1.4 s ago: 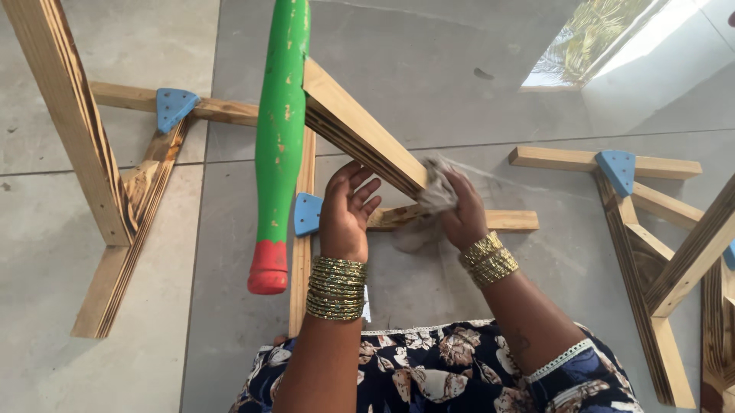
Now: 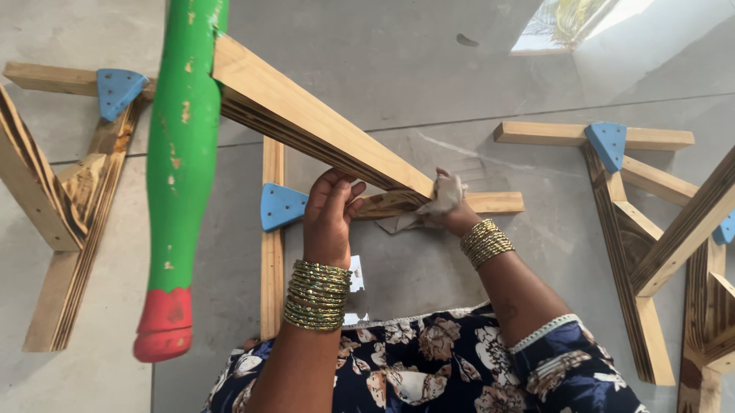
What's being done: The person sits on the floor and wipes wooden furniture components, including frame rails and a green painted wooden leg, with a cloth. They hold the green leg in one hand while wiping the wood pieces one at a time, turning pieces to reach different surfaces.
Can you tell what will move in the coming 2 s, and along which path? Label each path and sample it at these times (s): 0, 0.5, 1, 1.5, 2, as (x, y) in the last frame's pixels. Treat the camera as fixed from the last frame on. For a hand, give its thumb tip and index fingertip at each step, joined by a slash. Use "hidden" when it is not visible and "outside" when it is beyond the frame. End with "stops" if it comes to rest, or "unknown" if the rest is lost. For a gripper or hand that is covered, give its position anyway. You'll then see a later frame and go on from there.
grey-white wiping cloth: (440, 197) (401, 201) (426, 212) (426, 196) (330, 121)
left hand: (342, 184)/(347, 170) (344, 191)/(347, 177) (354, 193)/(351, 170) (352, 181)/(350, 161) (245, 184)/(253, 143)
right hand: (417, 218)/(433, 166) (410, 203)/(414, 164) (433, 219)/(433, 181) (426, 201)/(425, 168) (306, 172)/(280, 134)

